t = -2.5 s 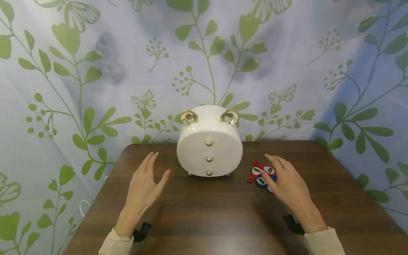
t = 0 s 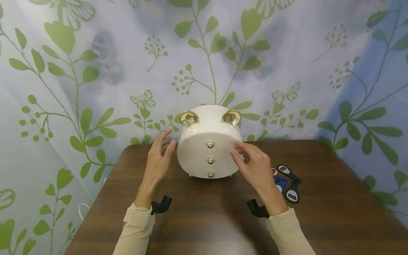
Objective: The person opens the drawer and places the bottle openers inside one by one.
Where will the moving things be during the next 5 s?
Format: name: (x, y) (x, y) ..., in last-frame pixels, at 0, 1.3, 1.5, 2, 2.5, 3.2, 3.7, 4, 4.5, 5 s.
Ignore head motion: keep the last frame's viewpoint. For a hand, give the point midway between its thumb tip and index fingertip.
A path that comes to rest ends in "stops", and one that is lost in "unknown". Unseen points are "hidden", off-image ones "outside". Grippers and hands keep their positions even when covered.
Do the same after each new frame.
left hand: (175, 136) (179, 127) (180, 127) (180, 125) (182, 125) (185, 125) (185, 125) (187, 126) stops
right hand: (235, 150) (223, 148) (222, 148) (220, 148) (217, 149) (213, 150) (213, 150) (215, 150) stops

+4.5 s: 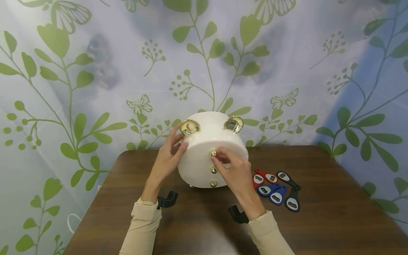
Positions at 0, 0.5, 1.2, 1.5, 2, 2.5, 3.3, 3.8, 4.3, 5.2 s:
right hand: (216, 157) (216, 156) (217, 158) (218, 160) (218, 163) (220, 166) (226, 161) (241, 151) (255, 146) (275, 144)

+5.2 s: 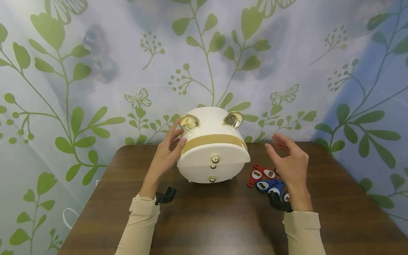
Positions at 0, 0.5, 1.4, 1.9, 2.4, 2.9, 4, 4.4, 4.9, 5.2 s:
red bottle opener: (266, 171) (266, 171) (266, 171) (266, 171) (262, 170) (262, 170) (263, 169) (265, 163) (267, 155) (267, 150)
right hand: (275, 140) (281, 143) (272, 159) (270, 167) (270, 170) (271, 170) (270, 170) (272, 164) (274, 156) (275, 151)

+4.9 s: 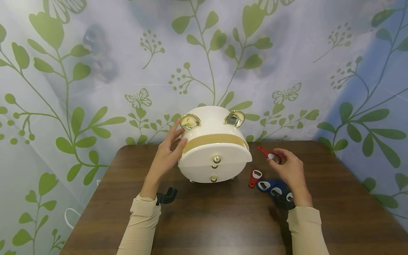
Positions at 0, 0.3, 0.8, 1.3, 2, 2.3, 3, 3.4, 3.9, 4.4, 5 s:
red bottle opener: (270, 155) (271, 150) (271, 145) (268, 143) (256, 142) (252, 142) (246, 141) (244, 139) (240, 137) (235, 134) (229, 136)
right hand: (276, 156) (277, 151) (277, 147) (274, 145) (263, 143) (258, 144) (253, 143) (251, 142) (248, 140) (244, 137) (242, 137)

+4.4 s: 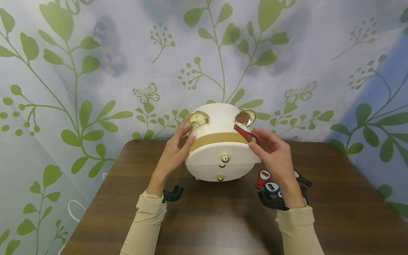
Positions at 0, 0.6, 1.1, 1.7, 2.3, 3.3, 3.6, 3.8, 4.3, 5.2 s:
right hand: (255, 137) (252, 137) (251, 138) (254, 138) (259, 142) (268, 146) (269, 149) (270, 151) (270, 157) (266, 169)

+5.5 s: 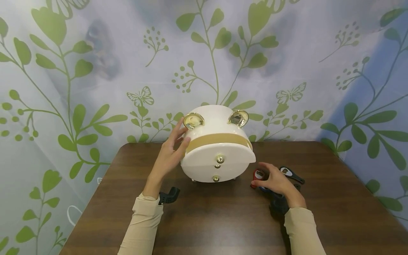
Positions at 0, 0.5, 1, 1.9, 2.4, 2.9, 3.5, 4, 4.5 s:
red bottle opener: (258, 177) (258, 178) (258, 178) (261, 165) (263, 157) (266, 151) (266, 146) (260, 146) (260, 142)
right hand: (259, 173) (258, 177) (258, 177) (261, 164) (265, 158) (267, 152) (267, 147) (263, 147) (262, 141)

